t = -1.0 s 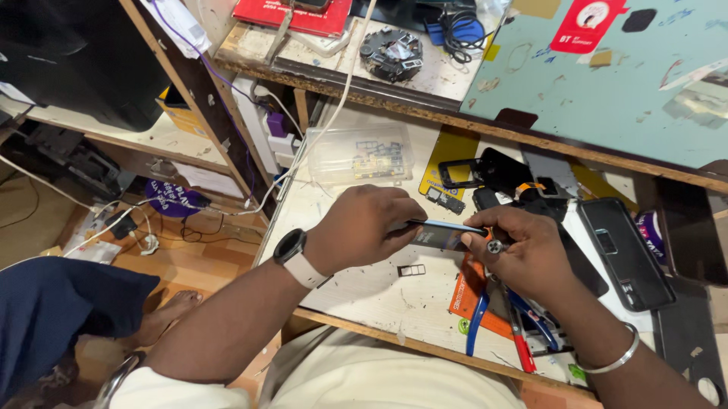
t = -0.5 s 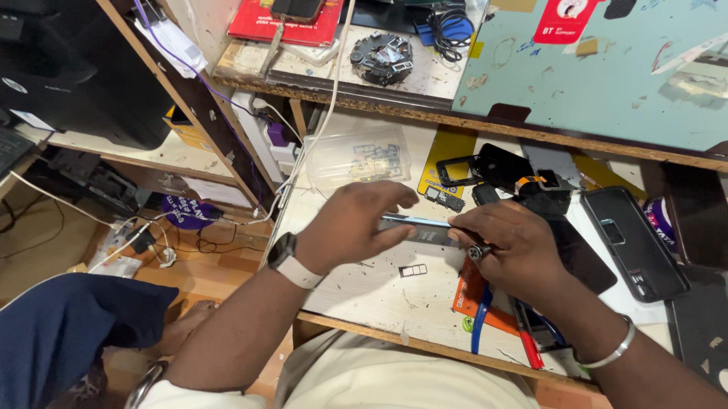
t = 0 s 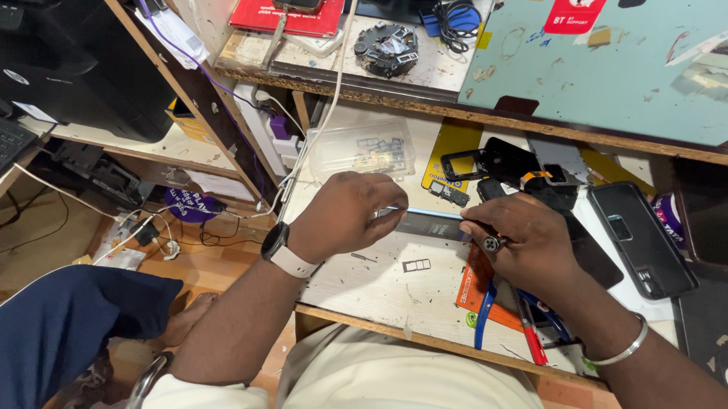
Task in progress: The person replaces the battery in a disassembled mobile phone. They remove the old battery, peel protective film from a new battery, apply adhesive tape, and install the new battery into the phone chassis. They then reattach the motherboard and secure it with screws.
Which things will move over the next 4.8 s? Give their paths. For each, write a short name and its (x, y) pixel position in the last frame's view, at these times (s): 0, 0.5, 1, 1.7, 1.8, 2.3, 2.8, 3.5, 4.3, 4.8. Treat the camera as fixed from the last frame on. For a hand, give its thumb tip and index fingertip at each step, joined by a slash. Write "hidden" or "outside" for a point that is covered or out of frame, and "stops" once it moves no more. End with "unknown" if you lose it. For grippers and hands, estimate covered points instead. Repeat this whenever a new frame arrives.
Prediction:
opened phone chassis with battery: (430, 224) (436, 209) (436, 221) (443, 218) (445, 219) (454, 230) (442, 202) (435, 220) (422, 239) (421, 251)
small screwdriver with silver cap: (491, 243) (513, 235) (473, 267) (502, 261) (502, 270) (485, 266) (482, 258) (484, 227) (468, 206) (498, 219)
left hand: (403, 216)/(399, 207) (401, 203)/(400, 185) (426, 228)/(427, 212) (426, 231)/(430, 207) (428, 236)/(434, 213) (427, 253)/(445, 227) (423, 214)/(428, 183) (424, 229)/(426, 206) (421, 247)/(400, 187) (423, 207)/(400, 165)
right hand: (461, 229)/(467, 216) (477, 222)/(481, 207) (446, 236)/(455, 220) (464, 231)/(481, 201) (465, 238)/(484, 200) (474, 247)/(467, 217) (488, 239)/(475, 205) (461, 235)/(468, 222) (464, 234)/(468, 221) (478, 216)/(486, 201)

